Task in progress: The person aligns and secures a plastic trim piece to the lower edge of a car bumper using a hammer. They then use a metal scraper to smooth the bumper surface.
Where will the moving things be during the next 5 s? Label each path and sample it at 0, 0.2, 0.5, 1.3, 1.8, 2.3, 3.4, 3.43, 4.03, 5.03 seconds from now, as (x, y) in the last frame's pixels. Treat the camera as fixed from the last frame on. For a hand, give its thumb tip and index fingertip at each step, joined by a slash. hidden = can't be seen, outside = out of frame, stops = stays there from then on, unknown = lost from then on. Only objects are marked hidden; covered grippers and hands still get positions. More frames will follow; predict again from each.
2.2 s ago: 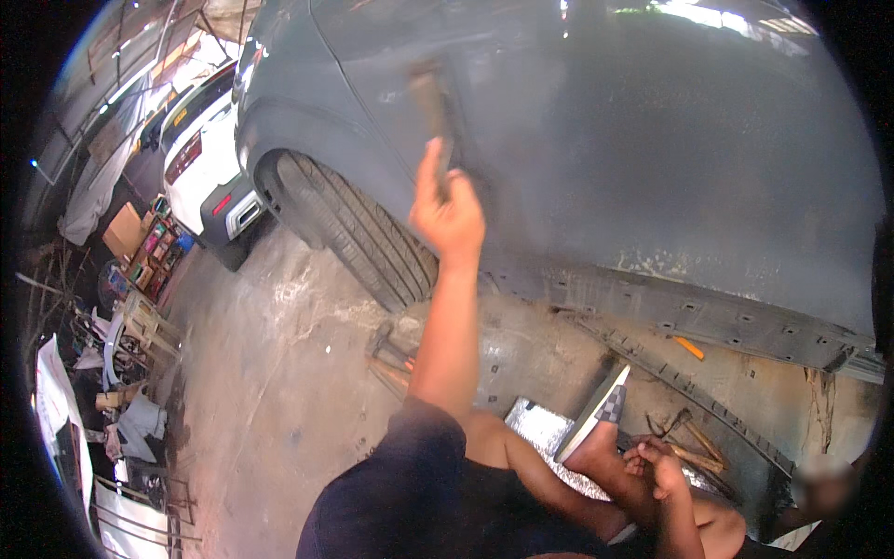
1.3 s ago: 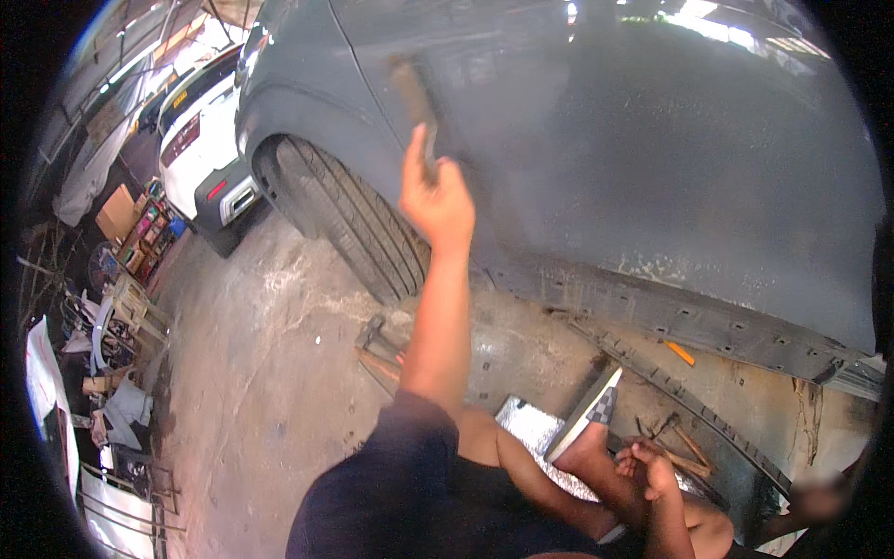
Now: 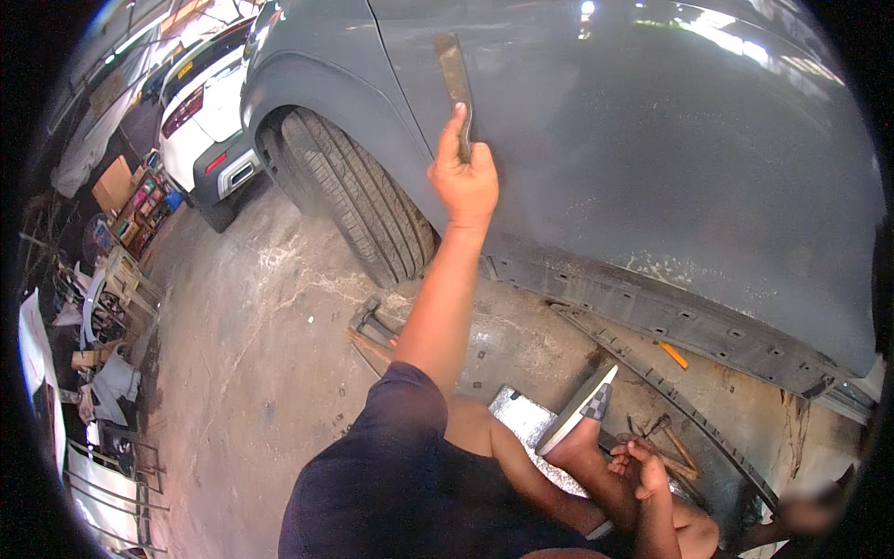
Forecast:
flat bent metal scraper: (460, 98) (463, 102) (465, 108) (475, 108) (512, 204) (651, 408) (615, 434) (617, 432) (618, 424) (745, 190)
left hand: (471, 148)/(459, 109) (465, 155)/(444, 116) (471, 165)/(448, 125) (489, 163)/(471, 125) (532, 265)/(497, 221) (609, 417)/(621, 358) (483, 37)/(407, 17) (486, 37)/(409, 17) (741, 148)/(709, 48) (621, 162)/(568, 78)
right hand: (633, 442)/(623, 441) (633, 444)/(622, 443) (634, 442)/(623, 439) (633, 443)/(622, 440) (627, 449)/(626, 435) (601, 462)/(599, 447) (594, 483)/(590, 476) (594, 482)/(590, 475) (604, 469)/(602, 462) (748, 254)/(753, 277)

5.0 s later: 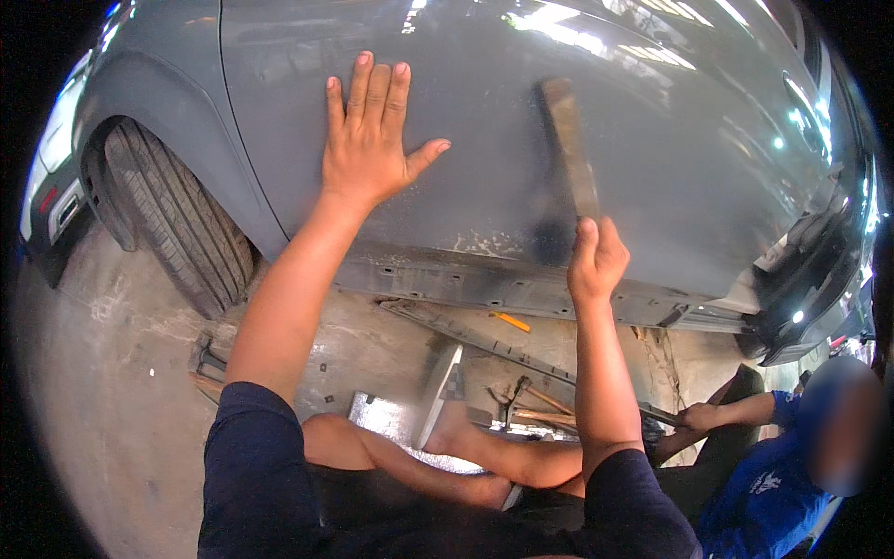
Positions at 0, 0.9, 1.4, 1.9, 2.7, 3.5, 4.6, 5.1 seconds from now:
flat bent metal scraper: (576, 164) (635, 183) (613, 175) (555, 154) (556, 128) (603, 146) (569, 149) (512, 121)
right hand: (582, 218)/(589, 239) (615, 225)/(617, 233) (592, 217)/(598, 232) (546, 202)/(562, 214) (559, 192)/(570, 208) (584, 209)/(588, 220) (571, 215)/(582, 226) (510, 192)/(530, 202)

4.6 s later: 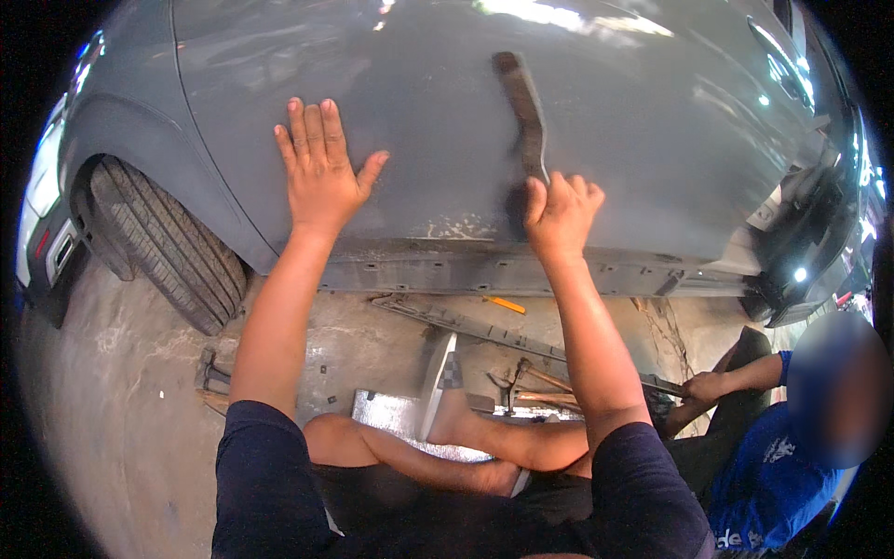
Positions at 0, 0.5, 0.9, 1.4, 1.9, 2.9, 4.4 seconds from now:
flat bent metal scraper: (529, 124) (467, 104) (412, 113) (363, 124) (428, 107) (515, 133) (599, 301)
right hand: (539, 190)/(553, 199) (473, 174)/(495, 182) (433, 182)/(457, 183) (389, 188)/(415, 189) (441, 182)/(464, 185) (502, 208)/(522, 212) (582, 331)/(587, 336)

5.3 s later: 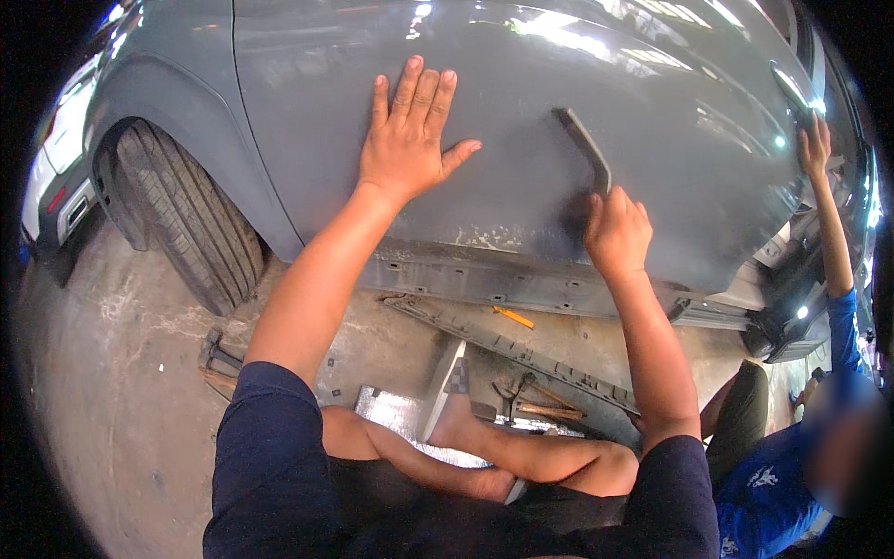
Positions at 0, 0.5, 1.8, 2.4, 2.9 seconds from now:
flat bent metal scraper: (596, 162) (602, 161) (670, 281) (622, 221) (580, 158)
left hand: (478, 148)/(453, 74) (478, 147)/(451, 74) (530, 151)/(511, 73) (509, 198)/(522, 134) unknown
right hand: (595, 200)/(610, 211) (597, 204)/(611, 216) (648, 289)/(642, 280) (609, 234)/(628, 213) (567, 191)/(583, 194)

